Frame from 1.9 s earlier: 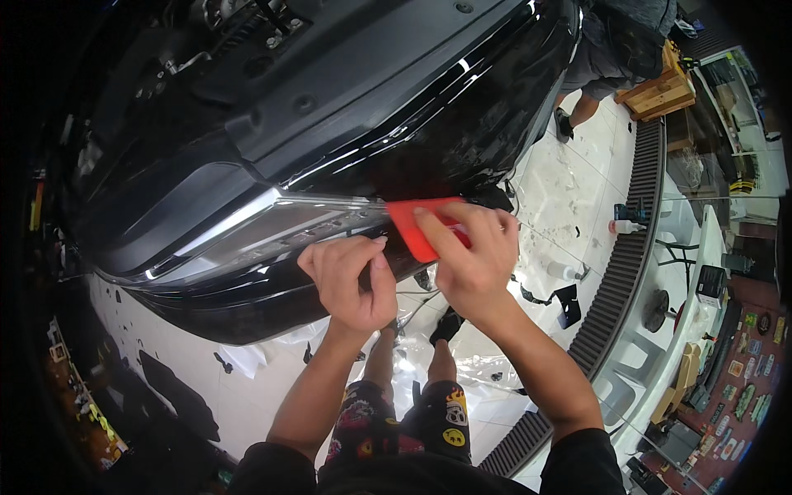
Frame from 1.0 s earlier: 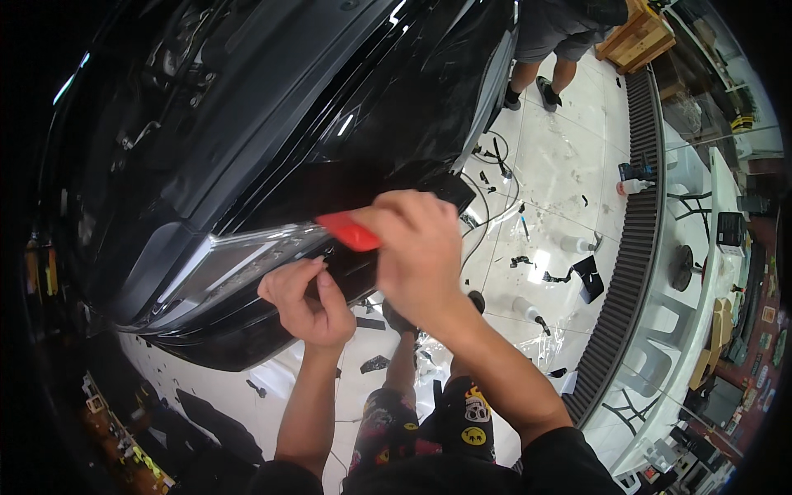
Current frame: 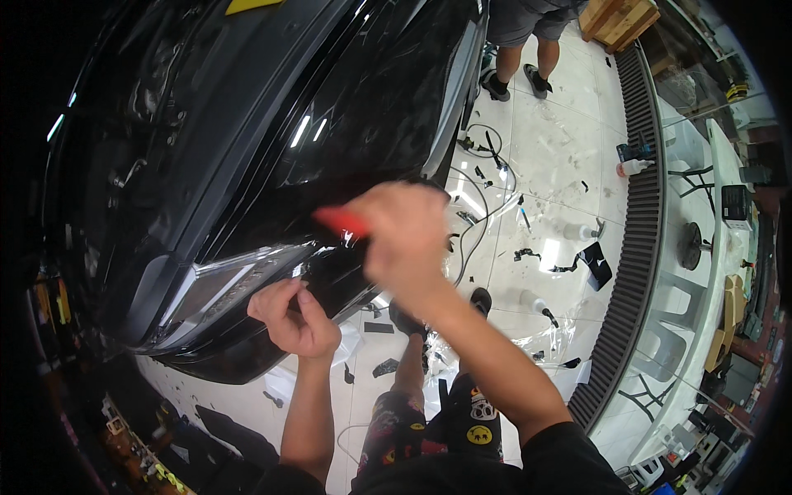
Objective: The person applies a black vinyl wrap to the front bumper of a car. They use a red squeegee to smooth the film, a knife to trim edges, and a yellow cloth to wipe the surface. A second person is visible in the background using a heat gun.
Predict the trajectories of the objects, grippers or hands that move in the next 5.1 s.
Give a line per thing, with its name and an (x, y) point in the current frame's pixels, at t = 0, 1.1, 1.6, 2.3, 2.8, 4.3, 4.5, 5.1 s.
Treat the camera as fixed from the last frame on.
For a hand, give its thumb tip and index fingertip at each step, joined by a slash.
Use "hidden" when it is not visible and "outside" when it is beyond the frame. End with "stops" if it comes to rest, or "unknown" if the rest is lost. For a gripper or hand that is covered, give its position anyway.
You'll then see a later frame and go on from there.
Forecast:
red squeegee: (343, 222) (435, 167) (484, 400) hidden hidden hidden hidden hidden
black vinyl wrap strip: (371, 124) (360, 143) (364, 110) (431, 24) (385, 106) (366, 103) (365, 100) (379, 92)
left hand: (301, 291)/(295, 280) (309, 285)/(296, 272) (330, 270)/(317, 253) (312, 270)/(295, 260) (406, 369)/(397, 375) (447, 24)/(457, 25) (447, 27)/(457, 26) (456, 26)/(464, 26)
right hand: (367, 235)/(351, 210) (417, 190)/(399, 167) (467, 439)/(436, 446) (598, 89)/(586, 65) outside outside stops

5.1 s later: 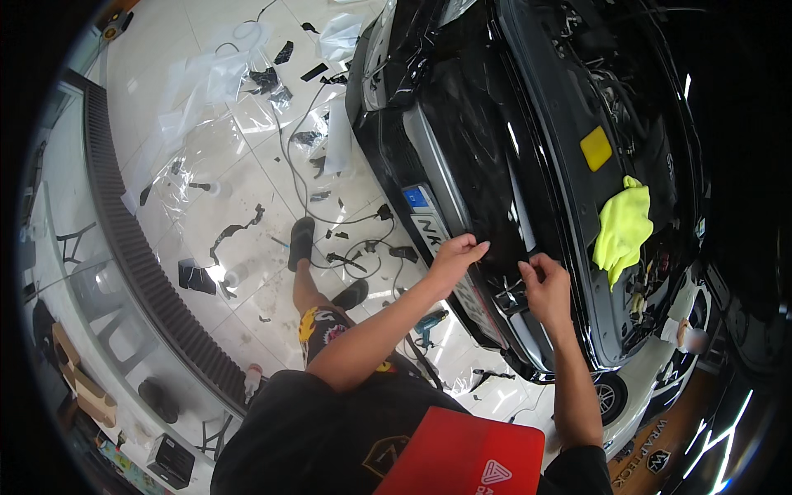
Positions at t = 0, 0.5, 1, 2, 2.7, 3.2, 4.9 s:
black vinyl wrap strip: (479, 161) (463, 167) (458, 162) (473, 157) (479, 165) (490, 158) (486, 162)
left hand: (486, 244)/(481, 254) (453, 255)/(450, 270) (441, 259)/(445, 258) (490, 256)/(483, 265) (499, 250)/(491, 258) (500, 236)/(493, 239) (497, 244)/(488, 252)
right hand: (522, 265)/(529, 273) (492, 270)/(501, 289) (484, 281)/(492, 284) (524, 260)/(529, 268) (529, 255)/(534, 262) (533, 253)/(539, 259) (534, 261)/(543, 265)

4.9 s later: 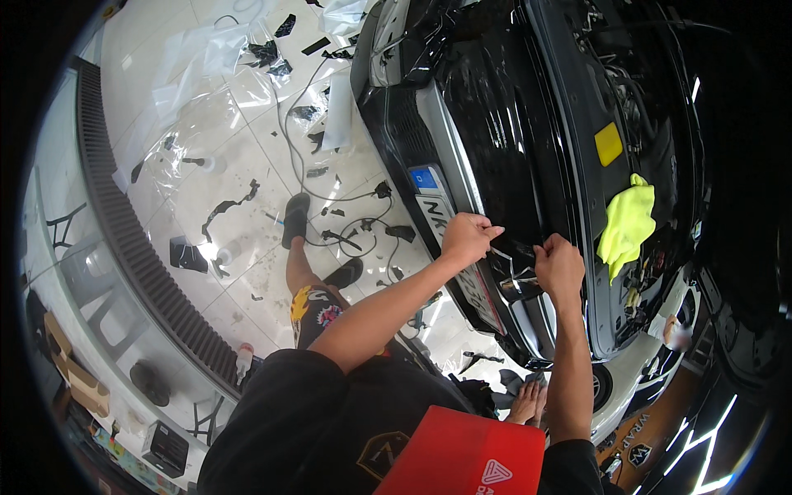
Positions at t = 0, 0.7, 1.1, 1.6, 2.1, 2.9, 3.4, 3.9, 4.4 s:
black vinyl wrap strip: (493, 146) (491, 152) (497, 147) (494, 141) (498, 138) (493, 125) (494, 127) (496, 127) (493, 122)
left hand: (502, 230)/(492, 238) (496, 237)/(485, 242) (501, 232)/(488, 236) (504, 234)/(491, 234) (506, 234)/(512, 210) (501, 245)/(521, 234) (507, 251)/(528, 239) (510, 250)/(540, 233) (509, 248)/(539, 234)
right hand: (539, 249)/(547, 254) (531, 262)/(541, 266) (539, 251)/(548, 254) (540, 244)/(548, 244) (540, 244)/(551, 250) (501, 146)/(523, 135) (506, 139)/(531, 134) (523, 132)/(532, 134) (521, 127)/(526, 126)

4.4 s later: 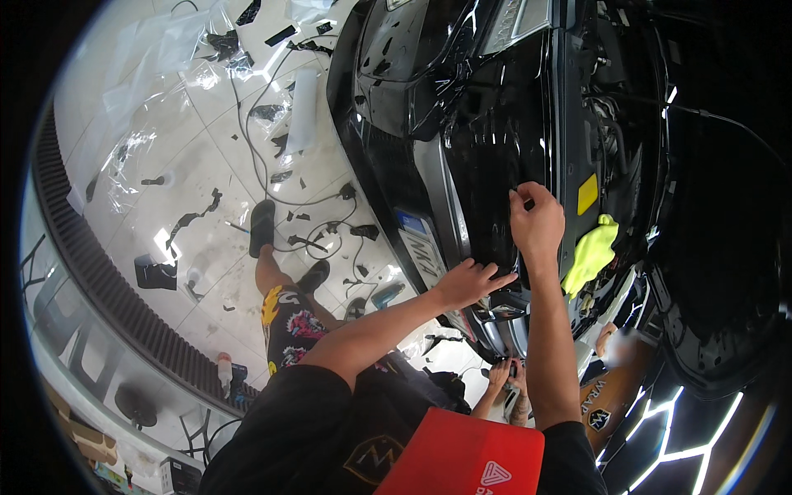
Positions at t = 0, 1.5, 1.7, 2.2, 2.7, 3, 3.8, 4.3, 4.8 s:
red squeegee: (468, 458) (468, 458) (468, 458) (468, 458) (468, 458) (468, 458) (393, 447) (497, 274) (498, 281)
black vinyl wrap strip: (485, 171) (485, 184) (485, 182) (483, 180) (485, 183) (480, 185) (501, 185) (492, 190) (492, 197)
left hand: (487, 284)/(515, 275) (451, 160)/(439, 155) (449, 146)/(440, 149) (442, 148)/(440, 151) (459, 166)/(449, 170) (449, 165)/(441, 169) (461, 171)/(453, 177) (460, 158)/(455, 160) (461, 155)/(454, 156)
right hand: (516, 193)/(520, 188) (511, 146)/(521, 152) (510, 145)/(519, 154) (508, 146)/(518, 156) (509, 149)/(518, 157) (509, 148)/(519, 157) (448, 428)/(429, 421) (491, 283)/(483, 262) (498, 297)/(493, 281)

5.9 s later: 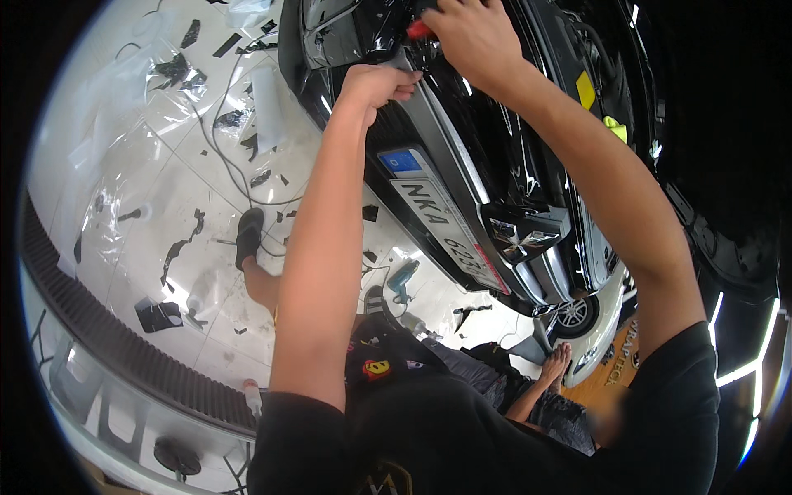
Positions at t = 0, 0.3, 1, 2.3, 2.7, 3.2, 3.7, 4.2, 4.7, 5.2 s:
red squeegee: (421, 27) (504, 195) (400, 7) (477, 143) (474, 130) (445, 205) (470, 188) (457, 199) (484, 172) (489, 180)
black vinyl wrap strip: (476, 118) (467, 92) (463, 101) (463, 101) (463, 101) (463, 101) (463, 101) (463, 92) (444, 106) (453, 106)
left hand: (422, 77)/(410, 82) (412, 78)/(410, 86) (274, 204)/(284, 202) (205, 306)/(210, 294) (215, 289)/(223, 274) (191, 201)/(204, 188) (276, 143)/(303, 135) (507, 177)/(524, 174) (523, 174)/(523, 172) (523, 180)/(527, 174)
right hand: (437, 36)/(431, 23) (517, 197)/(502, 174) (422, 17)/outside (475, 159)/(458, 136) (472, 150)/(470, 136) (452, 222)/(478, 199) (481, 185)/(479, 187) (454, 203)/(486, 195) (460, 170)/(488, 161) (488, 188)/(504, 179)

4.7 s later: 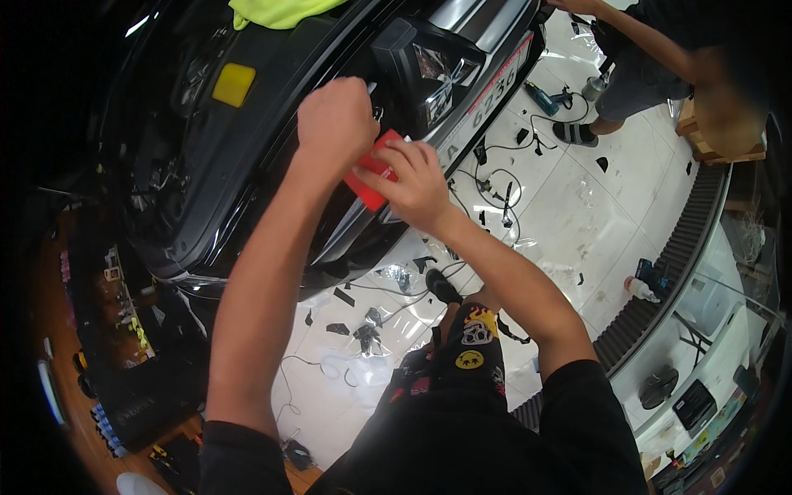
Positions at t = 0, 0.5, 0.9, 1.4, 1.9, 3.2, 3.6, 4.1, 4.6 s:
red squeegee: (375, 171) (385, 139) (386, 136) (376, 160) (382, 143) (346, 197) (339, 201) (349, 212) (361, 183)
black vinyl wrap strip: (334, 198) (330, 185) (330, 178) (326, 194) (334, 185) (324, 214) (324, 214) (327, 211) (338, 198)
left hand: (360, 111)/(359, 107) (368, 101)/(359, 92) (378, 99)/(365, 91) (357, 129)/(347, 122) (359, 125)/(349, 119) (295, 215)/(289, 210) (301, 222)/(299, 215) (316, 202)/(307, 187) (324, 181)/(322, 172)
right hand: (384, 184)/(362, 169) (394, 140)/(376, 130) (393, 140)/(380, 131) (386, 168)/(369, 156) (392, 140)/(380, 130) (359, 201)/(336, 183) (348, 203)/(334, 187) (360, 223)/(334, 202) (369, 186)/(350, 170)

